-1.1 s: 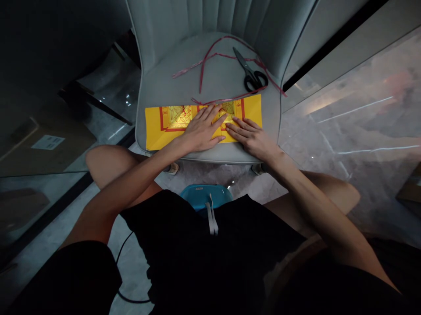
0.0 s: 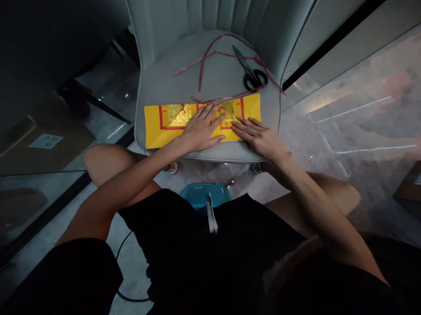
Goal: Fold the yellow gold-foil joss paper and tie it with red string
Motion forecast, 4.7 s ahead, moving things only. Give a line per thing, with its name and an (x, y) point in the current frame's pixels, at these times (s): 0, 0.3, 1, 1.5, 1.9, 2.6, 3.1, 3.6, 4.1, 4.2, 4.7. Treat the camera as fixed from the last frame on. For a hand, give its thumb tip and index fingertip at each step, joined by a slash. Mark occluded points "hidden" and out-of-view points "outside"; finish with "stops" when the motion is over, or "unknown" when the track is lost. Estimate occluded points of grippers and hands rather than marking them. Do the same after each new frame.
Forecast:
right hand: (243, 136)/(226, 127) (246, 143)/(230, 136) (249, 143)/(234, 137) (248, 142)/(233, 136) (248, 147)/(239, 137) (246, 151)/(242, 135) (251, 152)/(246, 136) (248, 159)/(242, 141) (207, 141)/(216, 116) (207, 140)/(215, 115) (216, 143)/(223, 121)

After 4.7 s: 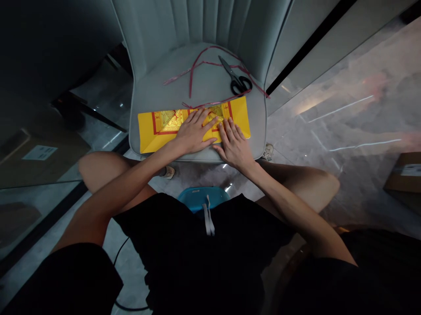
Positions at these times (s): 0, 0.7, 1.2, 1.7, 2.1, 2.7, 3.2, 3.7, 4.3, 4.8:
left hand: (215, 139)/(217, 118) (214, 138)/(217, 118) (214, 139)/(216, 117) (214, 138)/(216, 117) (213, 140)/(218, 117) (218, 138)/(219, 116) (229, 166)/(235, 168) (229, 162)/(238, 142) (230, 164)/(242, 142) (205, 123)/(217, 112)
right hand: (209, 145)/(215, 124) (208, 146)/(214, 124) (233, 149)/(231, 130) (247, 153)/(240, 137) (249, 129)/(245, 129) (235, 129)/(248, 138) (224, 126)/(232, 135) (149, 141)/(148, 144) (149, 146)/(152, 148) unknown

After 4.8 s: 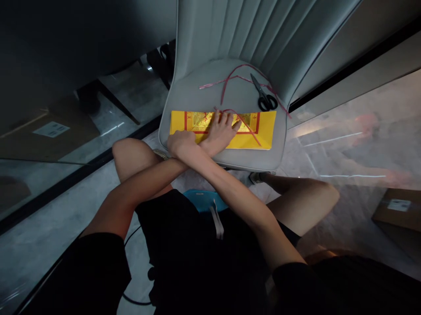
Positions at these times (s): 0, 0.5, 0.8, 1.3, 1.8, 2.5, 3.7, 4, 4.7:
red string: (245, 123) (245, 123) (245, 123) (213, 135) (217, 137) (188, 96) (194, 100) stops

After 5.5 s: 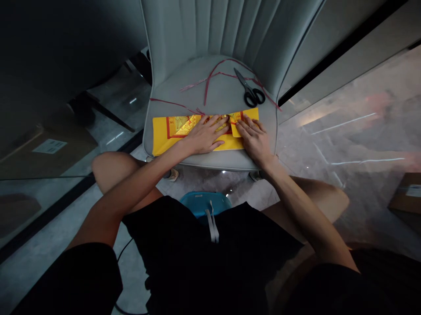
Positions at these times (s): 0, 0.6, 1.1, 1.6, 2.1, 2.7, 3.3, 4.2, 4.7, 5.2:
right hand: (241, 131)/(229, 123) (236, 139)/(223, 129) (236, 143)/(222, 136) (235, 146)/(221, 139) (235, 146)/(220, 139) (235, 146)/(220, 140) (235, 147)/(222, 140) (236, 146)/(221, 139) (234, 150)/(223, 140) (239, 153)/(229, 139)

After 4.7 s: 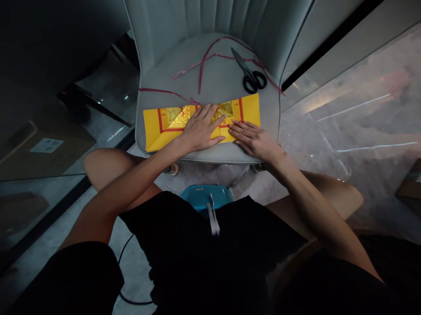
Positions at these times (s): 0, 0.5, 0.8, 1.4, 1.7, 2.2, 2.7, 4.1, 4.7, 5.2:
right hand: (233, 142)/(222, 132) (239, 145)/(228, 130) (250, 148)/(241, 132) (238, 149)/(238, 129) (243, 146)/(243, 129) (250, 146)/(245, 134) (256, 145)/(251, 136) (214, 142)/(227, 121) (221, 149)/(241, 130) (227, 153)/(246, 134)

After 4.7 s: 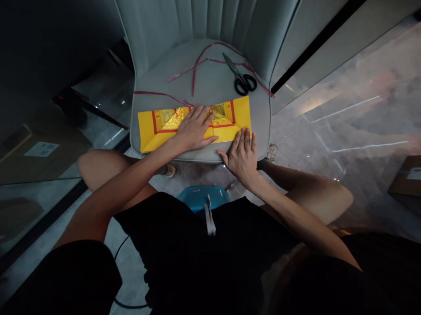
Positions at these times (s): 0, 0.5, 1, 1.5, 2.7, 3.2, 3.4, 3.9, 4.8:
left hand: (216, 138)/(216, 112) (216, 137)/(214, 112) (215, 137)/(214, 111) (216, 137)/(215, 111) (223, 155)/(230, 150) (227, 157)/(238, 148) stops
right hand: (216, 149)/(234, 130) (221, 153)/(239, 134) (224, 152)/(241, 135) (244, 127)/(245, 125) (238, 125)/(247, 131) (177, 132)/(182, 139) (161, 139)/(163, 144) (155, 140)/(157, 142) (155, 149)/(153, 146)

